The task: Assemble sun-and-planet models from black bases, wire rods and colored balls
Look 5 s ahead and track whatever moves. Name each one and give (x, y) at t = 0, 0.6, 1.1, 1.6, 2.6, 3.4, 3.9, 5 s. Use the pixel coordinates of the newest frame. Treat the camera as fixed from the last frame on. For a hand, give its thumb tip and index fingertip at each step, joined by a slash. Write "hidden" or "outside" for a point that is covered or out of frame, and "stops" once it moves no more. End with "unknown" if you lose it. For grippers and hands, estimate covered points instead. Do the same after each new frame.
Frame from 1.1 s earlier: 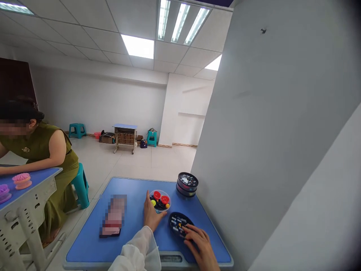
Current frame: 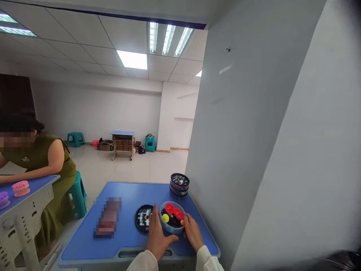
clear round container of model parts: (172, 217) (182, 216) stops
short black center post: hidden hidden (175, 203) (150, 206) (150, 208) stops
left hand: (170, 232)/(154, 203) (140, 230)/(144, 223) (141, 232)/(146, 220) (141, 231)/(146, 220) (142, 234)/(147, 220) (142, 234)/(145, 224) stops
right hand: (183, 212)/(178, 217) (181, 213)/(180, 216) (173, 205)/(172, 207) (147, 206)/(148, 212) (148, 210)/(148, 212) (162, 211)/(159, 206) (185, 214)/(182, 218) (185, 204)/(186, 209)

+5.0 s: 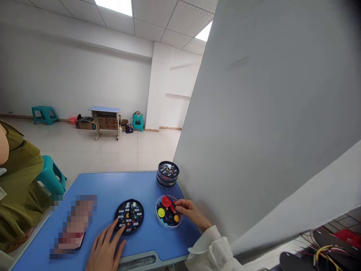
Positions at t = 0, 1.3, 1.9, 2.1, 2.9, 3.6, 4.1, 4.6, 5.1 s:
straight black connector arm: hidden hidden hidden (163, 208) (125, 262) outside outside outside outside
thin curved black rod: (173, 203) (182, 203) (188, 216) (180, 239) (169, 254) outside (156, 270) (159, 267) (158, 270)
left hand: (121, 238)/(125, 225) (140, 232)/(144, 229) (173, 212)/(174, 217) (168, 207)/(167, 210) (129, 252)/(128, 255) (125, 266)/(120, 268) (128, 270)/outside outside outside
right hand: (174, 205)/(174, 208) (182, 201)/(179, 206) (189, 213)/(185, 215) (181, 221)/(178, 225) unknown

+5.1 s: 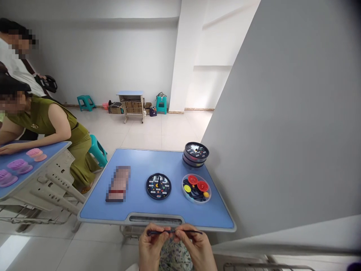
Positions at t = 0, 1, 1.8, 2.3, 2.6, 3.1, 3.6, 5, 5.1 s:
straight black connector arm: (159, 232) (161, 176) (167, 175) (159, 173) (157, 172) (158, 177) stops
thin curved black rod: (188, 231) (176, 171) (178, 164) (171, 162) (165, 161) (165, 164) stops
left hand: (167, 231)/(162, 231) (155, 180)/(158, 178) (163, 176)/(166, 174) (157, 173)/(161, 172) (156, 174)/(159, 174) (154, 179)/(155, 180) (154, 181)/(152, 175) (178, 198)/(182, 195) (180, 197)/(184, 197)
right hand: (176, 225)/(174, 232) (174, 174)/(174, 173) (171, 180)/(166, 169) (166, 182)/(159, 169) (164, 184)/(155, 169) (163, 184)/(154, 179) (203, 190)/(198, 190) (197, 183)/(199, 189) (195, 184)/(197, 190)

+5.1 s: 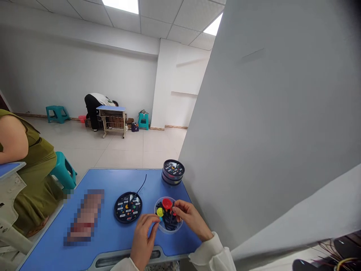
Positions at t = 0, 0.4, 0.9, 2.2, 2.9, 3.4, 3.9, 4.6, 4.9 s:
straight black connector arm: (174, 209) (163, 223) (141, 240) (148, 229) (140, 248) (142, 252) (140, 259) (142, 263) (139, 252)
thin curved black rod: hidden hidden hidden (179, 224) (170, 246) (175, 250) (171, 255) (171, 258) (165, 243)
left hand: (157, 222)/(161, 221) (163, 231)/(162, 228) (135, 231)/(141, 234) (149, 223)/(148, 227) (146, 241)/(138, 244) (148, 251)/(142, 241) (142, 255)/(143, 255) (143, 257)/(145, 263) (141, 248)/(142, 249)
right hand: (171, 205)/(174, 211) (164, 215)/(166, 220) (170, 220)/(167, 222) (180, 220)/(176, 220) (159, 244)/(160, 243) (161, 248)/(159, 250) (160, 252)/(159, 256) (158, 256)/(157, 260) (153, 245)/(152, 251)

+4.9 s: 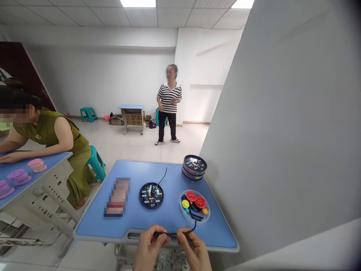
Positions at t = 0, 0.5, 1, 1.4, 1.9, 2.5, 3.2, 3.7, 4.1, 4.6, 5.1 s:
straight black connector arm: (164, 234) (156, 215) (149, 186) (153, 178) (156, 178) (154, 180) (152, 187) (152, 188) (154, 184) stops
thin curved black rod: (188, 231) (174, 214) (157, 168) (156, 163) (159, 162) (156, 164) (151, 172) (153, 173) stops
straight black connector arm: hidden hidden hidden hidden hidden hidden hidden hidden hidden (190, 210) (176, 222)
left hand: (166, 231)/(167, 233) (153, 210)/(155, 211) (151, 184)/(152, 183) (152, 184)/(153, 182) (155, 187)/(158, 186) (153, 187)/(154, 181) (152, 190)/(154, 190) (151, 192)/(152, 190) (153, 210)/(154, 203) (182, 219)/(186, 220) (180, 223)/(182, 227)
right hand: (178, 230)/(176, 235) (176, 217)/(173, 214) (162, 203)/(160, 197) (153, 174)/(152, 177) (154, 172)/(156, 176) (152, 175)/(153, 179) (162, 195)/(151, 187) (168, 205)/(160, 198) (198, 205)/(196, 206) (196, 214)/(195, 216) (197, 211)/(195, 213)

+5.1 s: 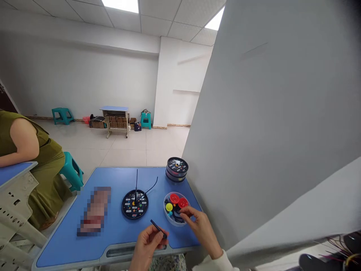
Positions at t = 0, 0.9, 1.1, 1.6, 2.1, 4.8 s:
straight black connector arm: (159, 229) (152, 244) (157, 243) (157, 248) (153, 243) hidden
thin curved black rod: hidden (181, 209) (186, 216) (176, 229) (177, 230) hidden
left hand: (163, 229)/(165, 233) (157, 244)/(161, 244) (161, 244)/(163, 244) (163, 248)/(166, 252) (156, 243)/(158, 239) unknown
right hand: (179, 213)/(177, 216) (182, 208)/(179, 209) (186, 212)/(183, 211) (175, 230)/(173, 226) (175, 233)/(172, 229) unknown

